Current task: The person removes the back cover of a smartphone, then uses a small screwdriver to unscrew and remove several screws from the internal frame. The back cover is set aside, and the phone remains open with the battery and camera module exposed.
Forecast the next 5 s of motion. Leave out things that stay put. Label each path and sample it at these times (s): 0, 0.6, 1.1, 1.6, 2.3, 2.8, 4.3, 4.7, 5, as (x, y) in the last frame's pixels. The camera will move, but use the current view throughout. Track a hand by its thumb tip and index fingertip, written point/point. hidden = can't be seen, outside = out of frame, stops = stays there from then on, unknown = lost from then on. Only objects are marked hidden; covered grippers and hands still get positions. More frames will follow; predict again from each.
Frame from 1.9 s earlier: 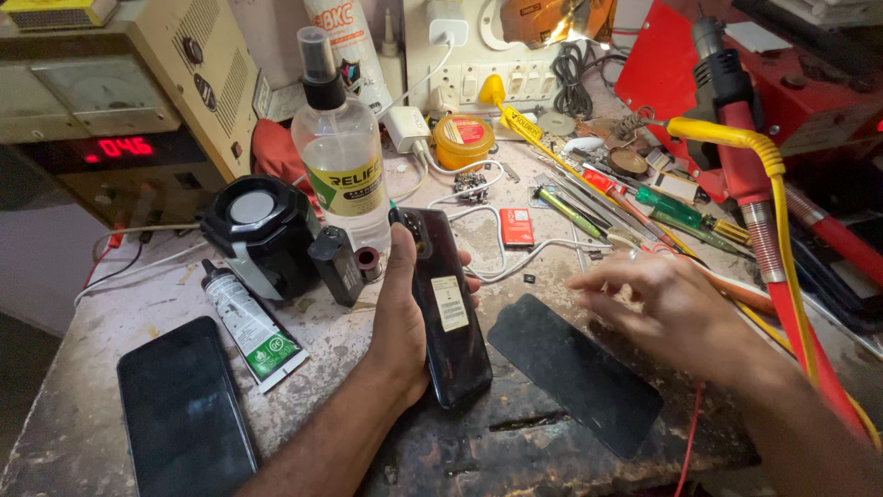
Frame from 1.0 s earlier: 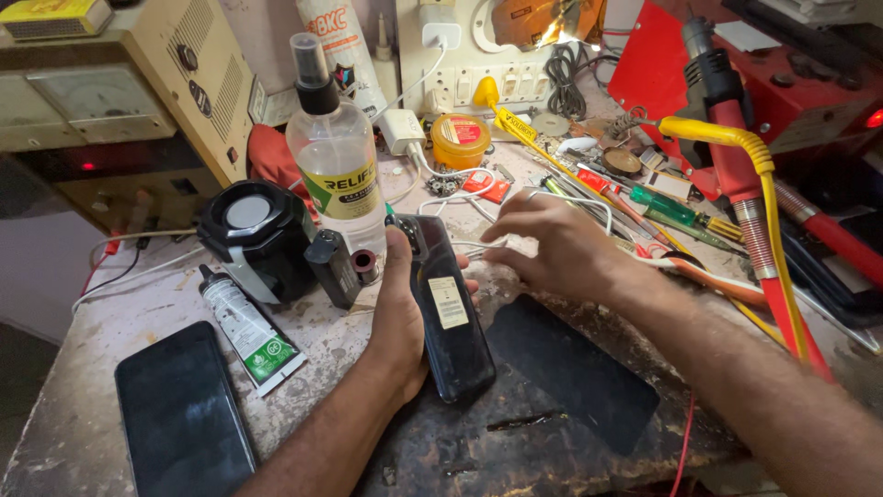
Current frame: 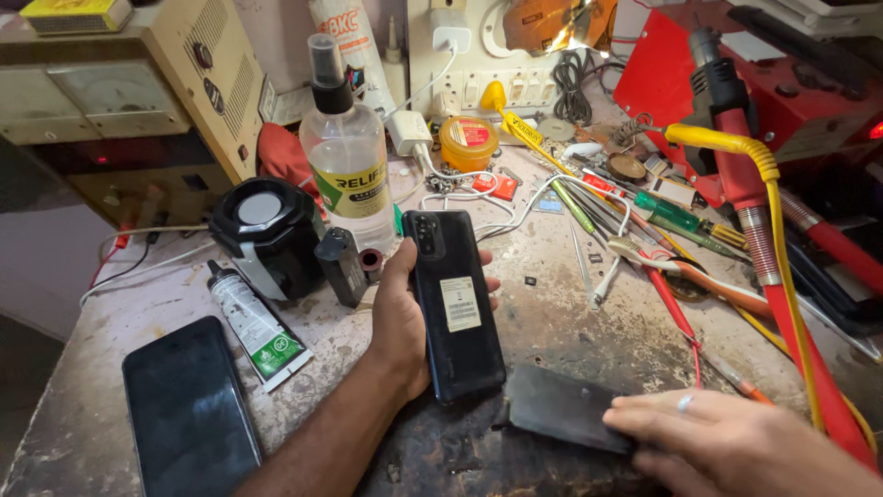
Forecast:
dark smartphone with rear camera module: (454, 305) (488, 331) (494, 341) (496, 337) (508, 324) (506, 326) (507, 344) (512, 314) (511, 319)
phone back cover: (455, 306) (488, 332) (494, 342) (496, 337) (508, 324) (506, 326) (507, 344) (512, 314) (511, 319)
black Super X screen protector: (579, 411) (622, 189) (629, 211) (667, 200) (701, 224) (689, 193) (603, 226) (613, 229) (620, 224)
left hand: (404, 238)/(475, 245) (500, 275)/(495, 250) (552, 328)/(463, 242) (553, 328)/(463, 239) (559, 330)/(474, 239) (554, 333)/(471, 238) (532, 371)/(462, 268) (541, 349)/(486, 265) (535, 357)/(485, 277)
right hand: (646, 465)/(613, 414) (591, 239)/(595, 215) (571, 253)/(561, 231) (562, 256)/(572, 243) (562, 268)/(574, 257) (560, 257)/(573, 240) (561, 289)/(559, 270) (557, 293)/(557, 282) (551, 284)/(552, 271)

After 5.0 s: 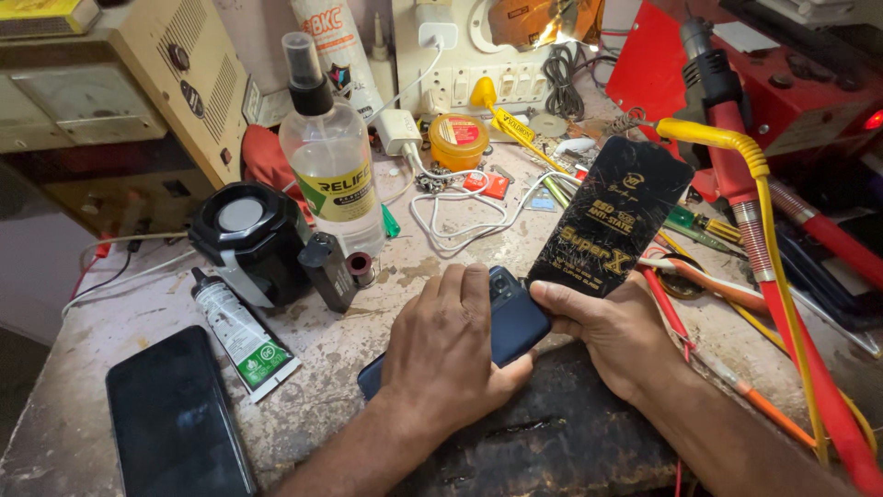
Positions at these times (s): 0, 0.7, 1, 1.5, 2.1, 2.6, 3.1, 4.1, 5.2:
dark smartphone with rear camera module: (499, 324) (511, 332) (516, 337) (520, 355) (498, 330) (497, 335) (517, 358) (498, 324) (514, 292)
phone back cover: (499, 324) (511, 332) (516, 337) (520, 355) (498, 330) (497, 335) (517, 358) (498, 324) (514, 292)
black Super X screen protector: (610, 224) (599, 214) (586, 209) (589, 218) (679, 270) (623, 270) (609, 255) (609, 178) (627, 170)
left hand: (525, 363)/(472, 282) (532, 366)/(489, 286) (532, 369)/(493, 288) (544, 413)/(525, 256) (468, 277)/(418, 250) (478, 275)/(441, 227) (503, 288)/(471, 233) (557, 323)/(429, 232) (498, 363)/(445, 266)
right hand: (540, 287)/(541, 273) (532, 281)/(535, 265) (529, 277)/(535, 264) (551, 296)/(547, 287) (594, 325)/(597, 313) (573, 341)/(576, 328) (554, 329)/(544, 306) (527, 234)/(531, 229) (558, 219)/(564, 202)

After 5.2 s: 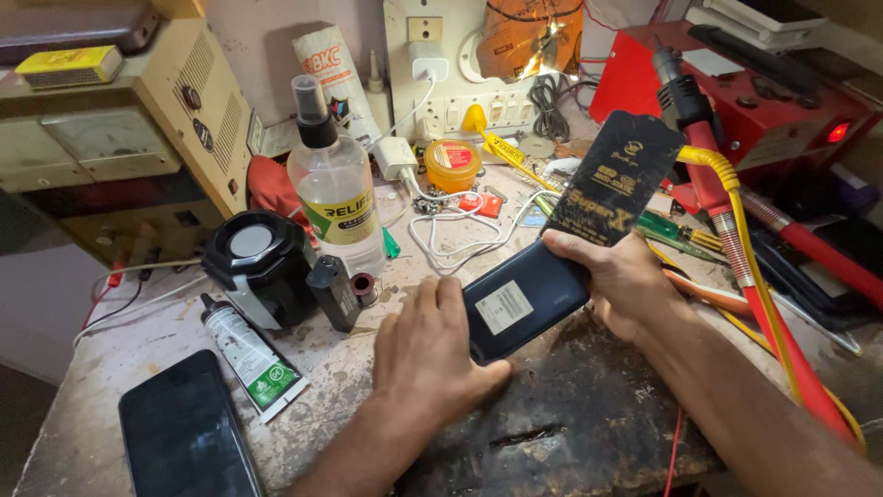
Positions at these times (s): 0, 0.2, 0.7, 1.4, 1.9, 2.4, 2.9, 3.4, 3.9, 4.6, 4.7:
dark smartphone with rear camera module: (513, 304) (509, 311) (526, 328) (503, 323) (491, 326) (490, 338) (495, 341) (503, 349) (509, 352) (500, 366) (510, 375)
phone back cover: (513, 304) (509, 311) (526, 328) (501, 323) (490, 326) (488, 339) (494, 341) (502, 349) (508, 352) (500, 366) (510, 375)
black Super X screen protector: (613, 186) (614, 184) (565, 201) (600, 240) (589, 245) (575, 248) (556, 213) (551, 200) (549, 199) (538, 191) (525, 187)
left hand: (500, 373)/(446, 282) (486, 370)/(463, 280) (501, 377)/(491, 264) (544, 354)/(433, 236) (545, 350)/(426, 228) (480, 270)/(444, 248) (466, 272)/(450, 247) (476, 277)/(456, 253) (519, 294)/(463, 259) (523, 327)/(470, 266) (537, 331)/(482, 266)
right hand: (551, 233)/(556, 218) (572, 251)/(571, 239) (550, 285)/(544, 254) (542, 311)/(544, 294) (534, 314)/(541, 300) (517, 319)/(519, 311) (499, 279)/(498, 271) (495, 260)/(492, 258) (501, 257)/(502, 253) (494, 254)/(497, 252) (484, 250)/(486, 245)

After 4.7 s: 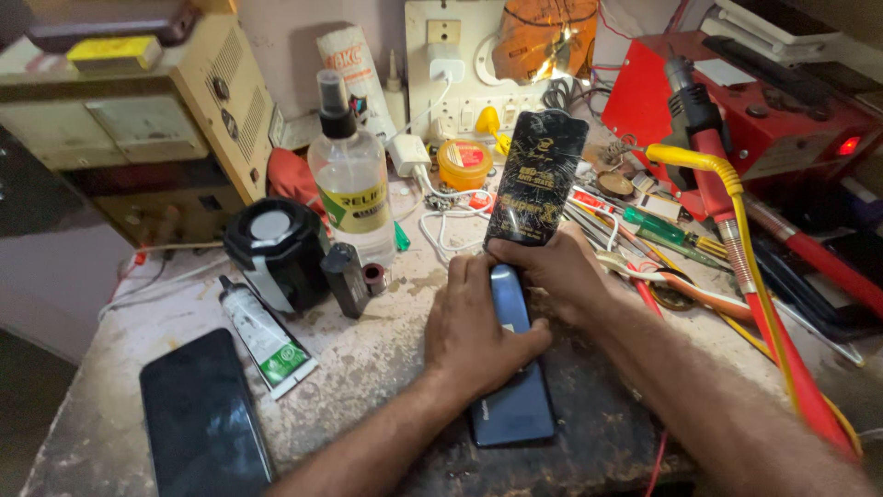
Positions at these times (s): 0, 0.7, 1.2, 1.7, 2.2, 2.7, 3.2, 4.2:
dark smartphone with rear camera module: (513, 366) (493, 342) (487, 336) (498, 326) (512, 320) (520, 307) (547, 311) (588, 291)
phone back cover: (513, 366) (488, 340) (482, 338) (486, 333) (490, 325) (475, 341) (433, 338) (440, 332)
black Super X screen protector: (535, 185) (548, 256) stops
left hand: (541, 324)/(491, 260) (516, 293)/(468, 244) (498, 279)/(453, 245) (499, 277)/(453, 243) (506, 273)/(462, 226) (465, 273)/(466, 230) (456, 260)/(461, 268) (435, 278)/(429, 241)
right hand: (494, 245)/(495, 241) (587, 305)/(605, 268) (550, 407)/(534, 362) (526, 395)/(527, 317) (540, 382)/(539, 314) (554, 360)/(553, 304) (599, 341)/(594, 297) (668, 309)/(655, 281)

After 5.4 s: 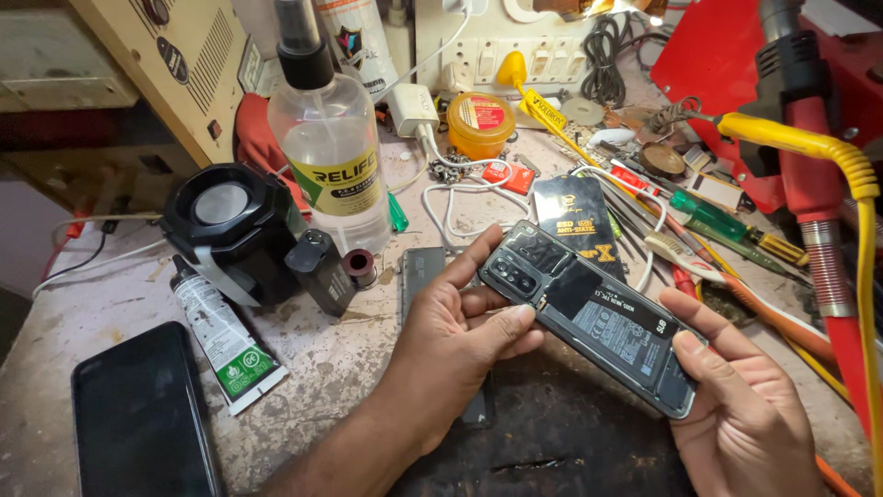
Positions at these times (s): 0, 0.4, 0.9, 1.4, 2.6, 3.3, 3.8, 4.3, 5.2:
dark smartphone with rear camera module: (590, 318) (585, 313) (585, 308) (588, 309) (571, 313) (558, 399) (564, 402) stops
left hand: (527, 311)/(496, 228) (524, 312)/(492, 218) (522, 312)/(497, 216) (524, 319)/(499, 212) (542, 319)/(482, 220) (543, 364)/(565, 366) (539, 361)/(561, 371) (542, 364)/(567, 371) (544, 367)/(569, 367)
right hand: (689, 341)/(664, 299) (675, 346)/(652, 295) (668, 357)/(658, 295) (672, 362)/(663, 297) (634, 391)/(628, 333) (591, 361)/(587, 297) (595, 377)/(598, 311) stops

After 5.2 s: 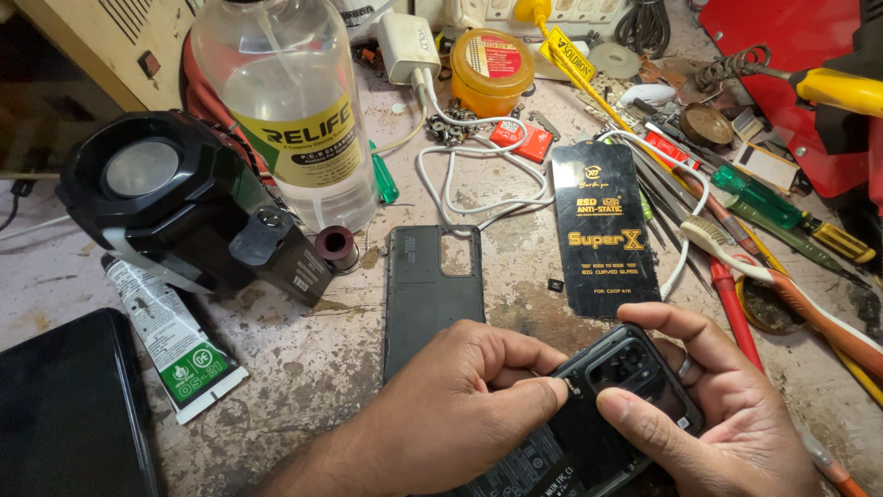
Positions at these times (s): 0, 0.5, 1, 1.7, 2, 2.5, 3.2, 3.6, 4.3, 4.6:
dark smartphone with rear camera module: (582, 431) (584, 430) (583, 431) (587, 432) (587, 431) (592, 396) (577, 342) (574, 348) (587, 360) (575, 365)
left hand: (560, 399)/(589, 396) (558, 399)/(589, 392) (559, 400)/(591, 403) (559, 397)/(588, 400) (561, 413)/(592, 405) (572, 399)/(595, 350) (584, 391)/(575, 270) (568, 378)/(558, 300) (586, 384)/(575, 302) (578, 360)/(552, 313)
right hand: (616, 405)/(624, 318) (616, 404)/(625, 317) (614, 410)/(625, 318) (612, 410)/(626, 318) (614, 412)/(628, 319) (665, 380)/(664, 296) (593, 455)/(591, 309) (575, 472)/(591, 316) (641, 486)/(580, 333) (599, 494)/(582, 335)

